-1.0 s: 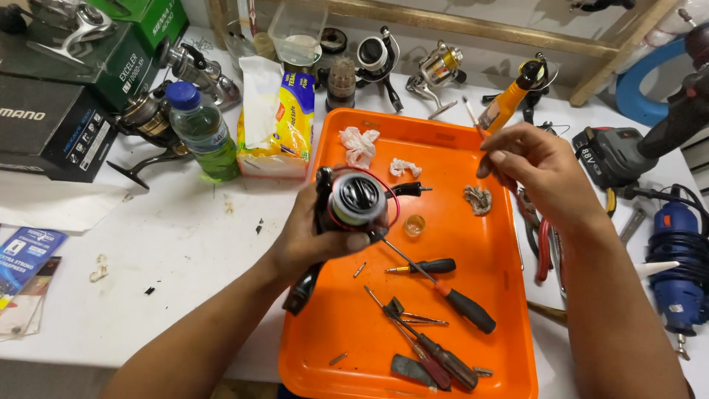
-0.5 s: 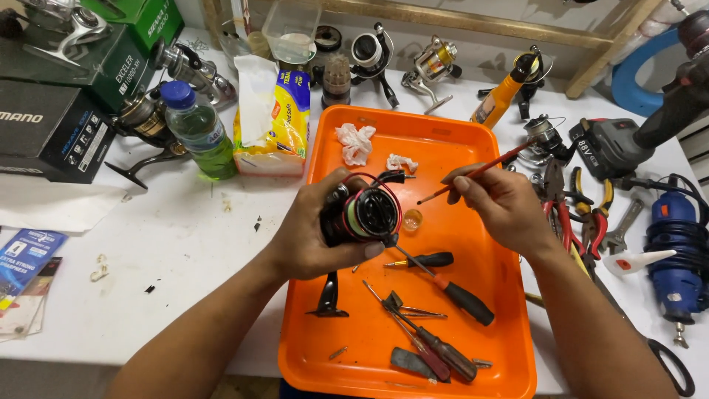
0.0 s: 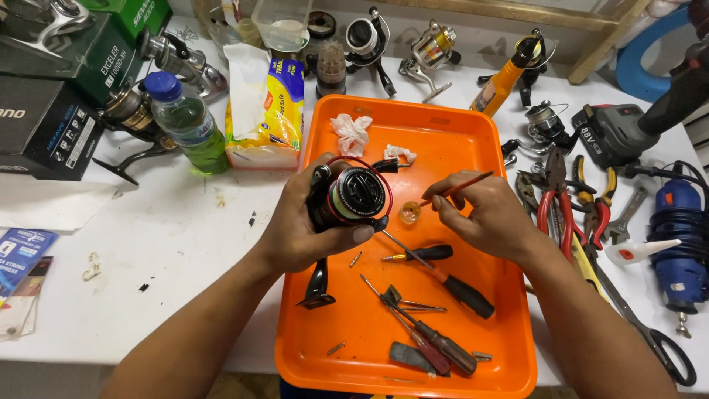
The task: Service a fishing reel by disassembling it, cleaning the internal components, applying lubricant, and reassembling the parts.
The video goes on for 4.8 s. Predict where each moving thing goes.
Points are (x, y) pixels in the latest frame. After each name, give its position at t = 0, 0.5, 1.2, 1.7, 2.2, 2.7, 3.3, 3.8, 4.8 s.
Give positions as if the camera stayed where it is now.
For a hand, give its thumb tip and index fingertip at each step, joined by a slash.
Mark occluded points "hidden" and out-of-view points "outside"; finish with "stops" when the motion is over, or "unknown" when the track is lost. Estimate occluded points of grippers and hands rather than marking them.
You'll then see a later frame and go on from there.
black spinning reel with red bail and green line: (348, 198) (348, 197) (347, 198) (346, 198) (356, 208) (357, 211) (355, 207) (326, 182) (334, 192)
thin red-handled paintbrush: (454, 190) (451, 204) (455, 214) (463, 214) (533, 186) (529, 191) (521, 210) (523, 215) (555, 191)
left hand: (375, 231)/(364, 188) (372, 229)/(362, 188) (373, 230)/(364, 190) (372, 230)/(364, 191) (378, 243)/(366, 205) (379, 248)/(368, 209) (375, 240)/(367, 204) (338, 195)/(354, 191) (359, 223)/(355, 196)
right hand: (435, 197)/(427, 199) (430, 207)/(421, 205) (433, 214)/(424, 217) (442, 213)/(431, 220) (502, 181)/(481, 181) (499, 185)/(477, 185) (490, 198)/(469, 202) (495, 195)/(471, 201) (522, 182)/(504, 176)

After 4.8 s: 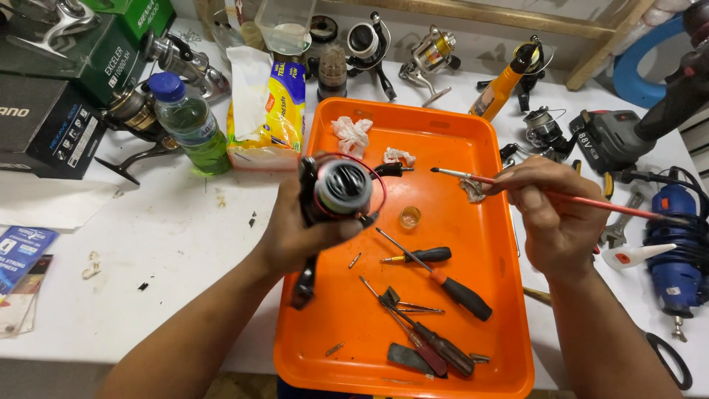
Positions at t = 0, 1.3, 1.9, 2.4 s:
black spinning reel with red bail and green line: (336, 194) (375, 262) (378, 269) (374, 255)
thin red-handled paintbrush: (554, 195) (546, 171) (547, 173) (541, 211)
left hand: (360, 225)/(357, 199) (390, 284)/(384, 235) (392, 292)/(388, 246) (382, 279)/(383, 236)
right hand: (522, 186)/(503, 180) (519, 171)/(501, 169) (522, 177)/(500, 178) (506, 204)/(483, 201)

